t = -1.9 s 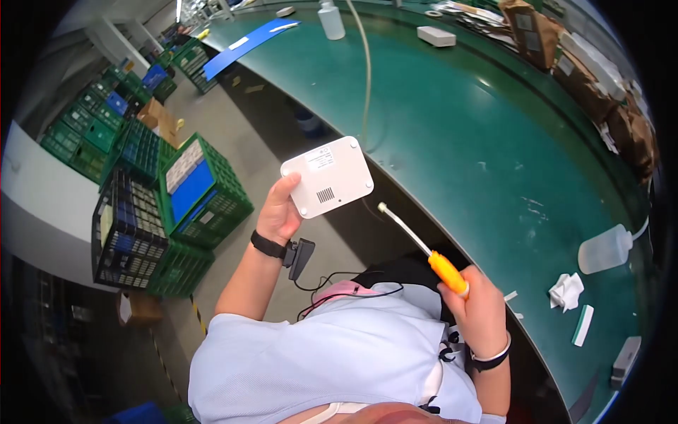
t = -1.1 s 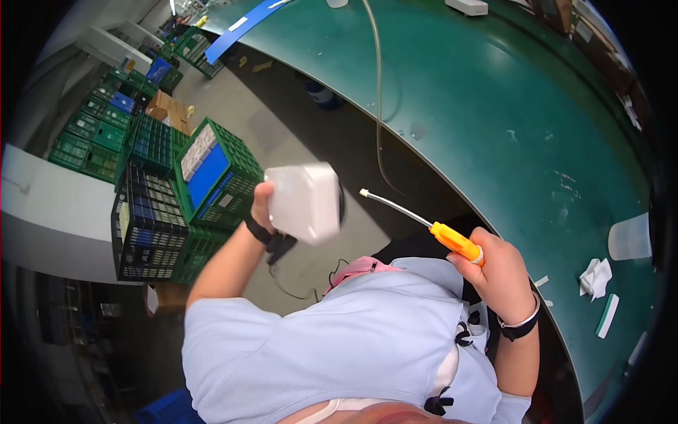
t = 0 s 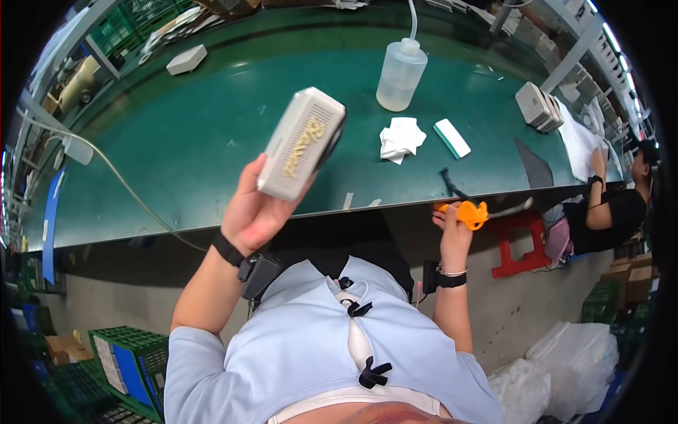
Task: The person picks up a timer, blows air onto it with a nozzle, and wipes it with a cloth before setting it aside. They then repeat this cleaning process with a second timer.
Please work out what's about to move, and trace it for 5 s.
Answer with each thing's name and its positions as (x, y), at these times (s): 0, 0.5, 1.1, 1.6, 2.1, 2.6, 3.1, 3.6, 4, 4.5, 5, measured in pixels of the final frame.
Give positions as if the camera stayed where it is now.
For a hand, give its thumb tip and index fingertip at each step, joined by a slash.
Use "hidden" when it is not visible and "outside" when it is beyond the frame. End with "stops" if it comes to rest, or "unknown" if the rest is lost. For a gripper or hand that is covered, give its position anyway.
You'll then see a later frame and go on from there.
white record-player-style timer: (302, 143) (370, 161) (564, 129) (513, 103) (521, 106) stops
white record-player-style timer: (186, 59) (186, 59) (186, 59) (186, 59) (238, 50) (243, 44) (219, 137) (171, 287) (169, 299) (176, 303) (184, 322)
orange air blow gun: (467, 214) (452, 207) (452, 207) (452, 207) (452, 207) (452, 207) (462, 216) (268, 260) (245, 270) (251, 264) (251, 256)
left hand: (258, 155)/(295, 146) (339, 185)/(363, 158) (253, 97)/(262, 92) (182, 81)/(188, 82) (242, 42)/(235, 55) (237, 38)/(240, 41) (180, 146)/(195, 134) (153, 302)/(146, 286) (159, 307)/(148, 295) (180, 323)/(164, 300) (163, 339)/(165, 316)
right hand: (449, 205)/(443, 206) (374, 221)/(381, 180) (571, 155)/(574, 143) (520, 105)/(531, 112) (504, 242)/(504, 238) (419, 238)/(420, 231) (449, 219)/(443, 219) (295, 269)/(304, 249) (273, 267)/(283, 248) (280, 270)/(291, 247) (275, 265)/(291, 244)

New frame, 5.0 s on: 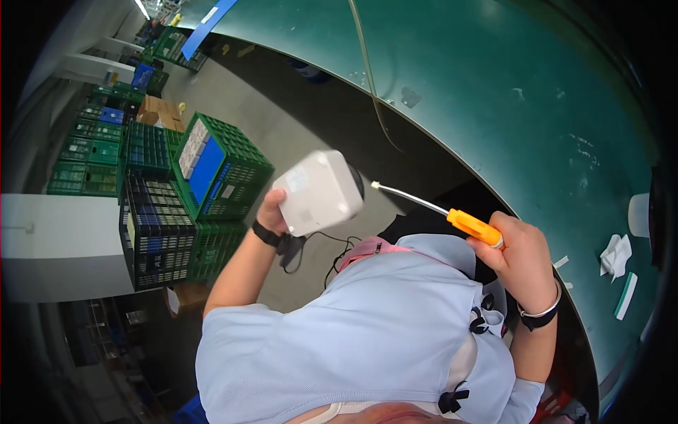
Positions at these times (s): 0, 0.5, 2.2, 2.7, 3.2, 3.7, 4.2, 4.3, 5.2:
white record-player-style timer: (319, 193) (291, 159) (452, 195) (522, 212) (593, 113) hidden hidden hidden hidden
orange air blow gun: (474, 228) (476, 251) (589, 355) (579, 343) stops
left hand: (280, 191)/(300, 168) (292, 185)/(258, 156) (412, 217)/(423, 233) (464, 222)/(472, 242) (561, 102)/(556, 69) (582, 290)/(621, 225) (479, 227)/(519, 190) (467, 219)/(505, 179) outside/(495, 1)
right hand: (469, 244)/(496, 241) (469, 266)/(489, 258) (588, 342)/(590, 329) (541, 303)/(542, 297) (560, 272)/(579, 236) (609, 342)/(632, 310) unknown

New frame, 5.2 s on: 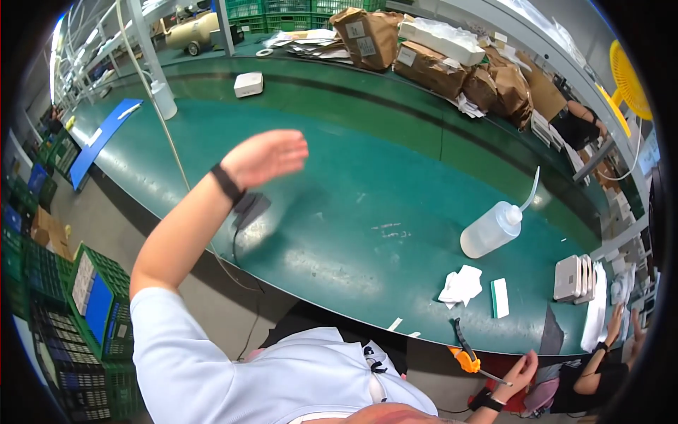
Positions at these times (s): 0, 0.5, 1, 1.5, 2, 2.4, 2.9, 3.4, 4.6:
white record-player-style timer: (248, 85) (254, 83) (265, 87) (332, 87) (244, 252) (191, 286) (198, 321) (167, 310) (353, 256)
orange air blow gun: (465, 358) (465, 358) (465, 358) (465, 359) (477, 366) (295, 355) (295, 348) (285, 350) (477, 358)
left hand: (294, 136)/(302, 136) (254, 86)/(254, 85) (263, 72)/(273, 75) (319, 82)/(329, 92) (218, 265)/(233, 240) (183, 304)/(181, 279) (189, 329)/(198, 310) (167, 325)/(169, 309) (336, 272)/(358, 256)
right hand: (524, 359)/(530, 353) (446, 382)/(459, 371) (429, 388)/(437, 380) (435, 355)/(438, 350) (474, 352)/(476, 334) (317, 347)/(332, 337) (311, 351)/(328, 340) (300, 356)/(314, 345) (406, 360)/(409, 340)

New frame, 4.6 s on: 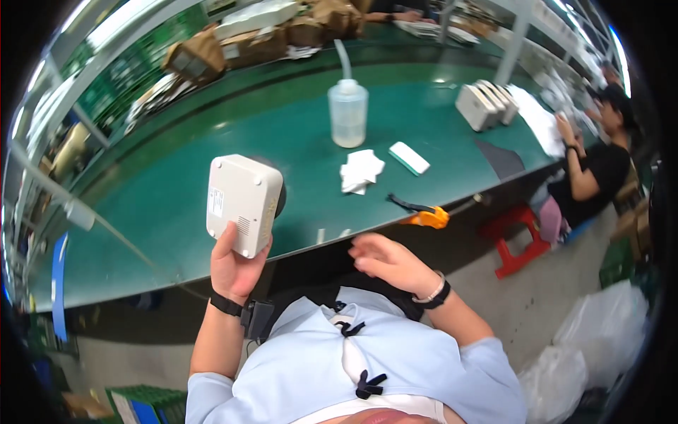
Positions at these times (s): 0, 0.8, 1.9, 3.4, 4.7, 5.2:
white record-player-style timer: (245, 205) (486, 114) (468, 90) stops
left hand: (234, 221)/(252, 204) (219, 265)/(202, 239) (189, 250)/(176, 239) (203, 243)/(182, 232) (195, 251)/(186, 241) (196, 249)/(187, 241)
right hand: (361, 261)/(355, 245) (494, 117)/(509, 125) (469, 197)/(470, 187) (473, 202)/(473, 190) stops

